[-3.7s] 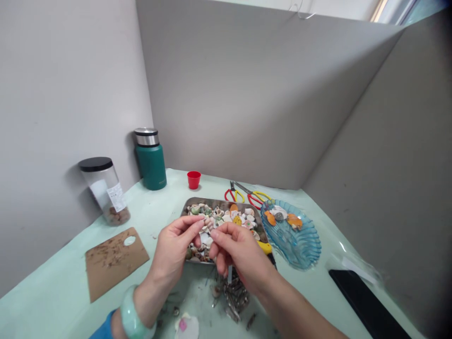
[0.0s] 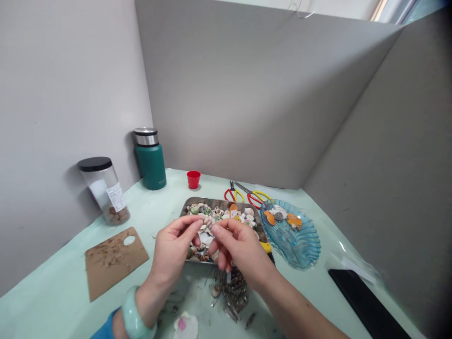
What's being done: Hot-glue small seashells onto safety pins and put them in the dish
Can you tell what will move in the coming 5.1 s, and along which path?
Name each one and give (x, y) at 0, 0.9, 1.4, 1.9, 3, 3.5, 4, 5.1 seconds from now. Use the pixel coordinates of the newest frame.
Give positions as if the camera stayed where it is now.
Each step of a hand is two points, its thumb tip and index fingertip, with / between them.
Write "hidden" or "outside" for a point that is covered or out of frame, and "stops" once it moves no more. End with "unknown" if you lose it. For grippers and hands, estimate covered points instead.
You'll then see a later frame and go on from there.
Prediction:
right hand: (213, 225)/(213, 234) (212, 230)/(215, 230) (211, 232)/(215, 233) (213, 232)/(217, 238) (211, 233)/(215, 237) (212, 232)/(211, 236) (209, 237)/(211, 241) (214, 235)/(215, 244)

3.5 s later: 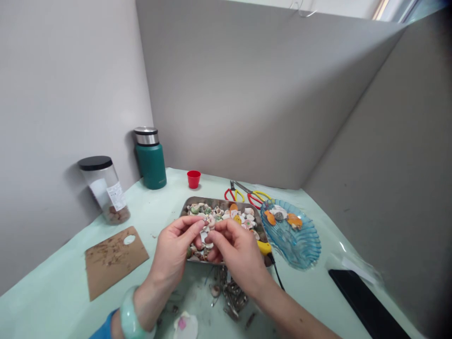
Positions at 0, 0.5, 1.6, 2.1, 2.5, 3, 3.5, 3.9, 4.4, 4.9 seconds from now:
left hand: (203, 223)/(204, 221) (201, 220)/(202, 218) (205, 226)/(205, 224) (203, 222)/(204, 221) (204, 223)/(204, 221) (204, 224)/(204, 222) (203, 223)/(204, 220) (204, 224)/(205, 222) (201, 220)/(200, 217) (210, 229)/(211, 228)
right hand: (212, 232)/(211, 236) (209, 237)/(211, 241) (214, 235)/(215, 244) (213, 234)/(213, 239) (212, 241)/(206, 239) (209, 246)/(202, 220) (211, 244)/(202, 220) (214, 241)/(216, 242) (215, 232)/(212, 229) (221, 230)/(211, 228)

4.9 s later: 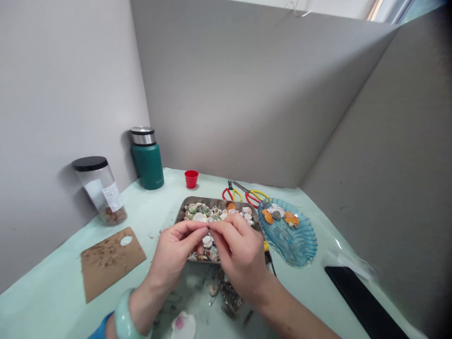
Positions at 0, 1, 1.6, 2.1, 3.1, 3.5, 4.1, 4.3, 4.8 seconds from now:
metal pin decorated with small shells: (209, 227) (209, 228) (209, 228) (210, 229) (209, 228) (208, 227) (204, 222) stops
left hand: (207, 229)/(208, 227) (207, 229)/(206, 228) (207, 231)/(209, 230) (208, 232)/(209, 231) (210, 228)/(208, 230) (206, 227)/(206, 228) (202, 222)/(202, 222) stops
right hand: (218, 230)/(209, 227) (217, 231)/(214, 236) (217, 230)/(214, 235) (218, 230)/(215, 234) (216, 232)/(216, 239) (213, 234)/(213, 242) (219, 235)/(216, 236) (219, 239)/(224, 244) (225, 221)/(219, 220)

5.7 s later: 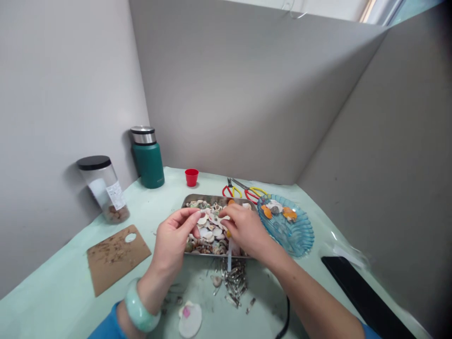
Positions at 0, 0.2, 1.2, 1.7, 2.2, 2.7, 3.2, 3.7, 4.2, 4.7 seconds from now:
metal pin decorated with small shells: (201, 214) (197, 211) (191, 209) (191, 208) (196, 210) (199, 212) (202, 215) (205, 215) (206, 217) (208, 218)
left hand: (200, 213)/(200, 211) (197, 211)/(197, 209) (190, 209)/(191, 207) (190, 209)/(191, 207) (194, 211)/(194, 209) (197, 212)/(198, 211) (200, 213)/(200, 212) (203, 216)/(204, 214) (205, 219)/(205, 217) (208, 220)/(207, 218)
right hand: (223, 219)/(219, 219) (215, 219)/(213, 219) (210, 225)/(203, 220) (210, 217)/(208, 216) (219, 216)/(215, 214) (222, 219)/(219, 210) (224, 221)/(224, 217) (219, 218)/(220, 223) (217, 223)/(215, 230) (219, 225)/(217, 232)

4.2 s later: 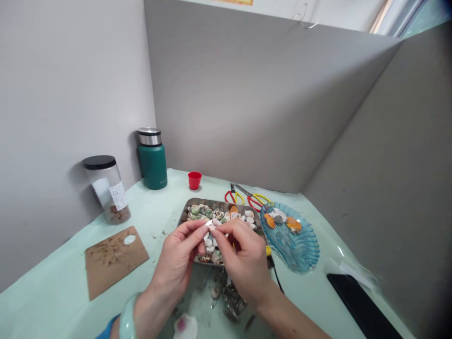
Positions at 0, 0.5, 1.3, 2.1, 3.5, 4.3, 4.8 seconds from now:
yellow hot glue gun: (268, 250) (268, 250) (268, 250) (268, 250) (238, 233) (249, 201) (244, 204)
metal pin decorated with small shells: (208, 225) (210, 226) (210, 227) (209, 227) (201, 218) (209, 225) (214, 232)
left hand: (207, 227)/(206, 224) (209, 228)/(208, 226) (209, 228)/(210, 226) (208, 228)/(209, 227) (198, 220)/(197, 215) (208, 226)/(207, 223) (212, 231)/(211, 228)
right hand: (219, 232)/(217, 239) (221, 234)/(218, 242) (221, 233)/(218, 240) (219, 236)/(216, 243) (251, 245)/(248, 238) (234, 217)/(234, 209) (228, 222)/(229, 212)

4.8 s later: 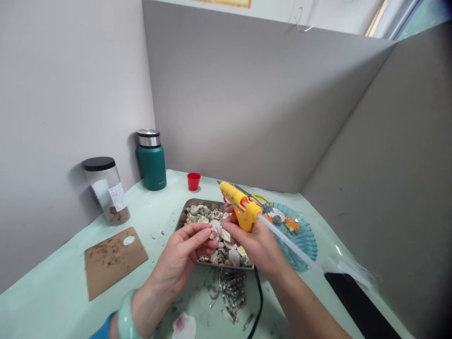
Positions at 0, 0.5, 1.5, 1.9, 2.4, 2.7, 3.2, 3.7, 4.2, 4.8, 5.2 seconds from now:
yellow hot glue gun: (241, 204) (251, 208) (245, 224) (245, 225) (245, 225) (245, 225) (244, 225) (243, 226) (240, 224) (239, 226) (237, 227)
metal pin decorated with small shells: (213, 232) (205, 223) (204, 220) (205, 220) (204, 220) (205, 220) (205, 220) (205, 221) (202, 220) (207, 223) (206, 224)
left hand: (210, 231)/(209, 228) (204, 223)/(202, 219) (202, 222)/(199, 218) (202, 221)/(200, 218) (203, 222)/(201, 219) (202, 221)/(200, 218) (203, 222)/(201, 218) (203, 223)/(201, 219) (201, 221)/(198, 217) (204, 225)/(203, 222) (205, 227)/(204, 224)
right hand: (226, 222)/(227, 212) (242, 219)/(233, 228) (240, 244)/(250, 258) (239, 244)/(254, 260) (238, 244)/(246, 254) (239, 245)/(244, 253) (240, 246)/(244, 257) (239, 247)/(243, 257) (241, 234)/(249, 234) (210, 234)/(204, 228) (207, 235)/(203, 237)

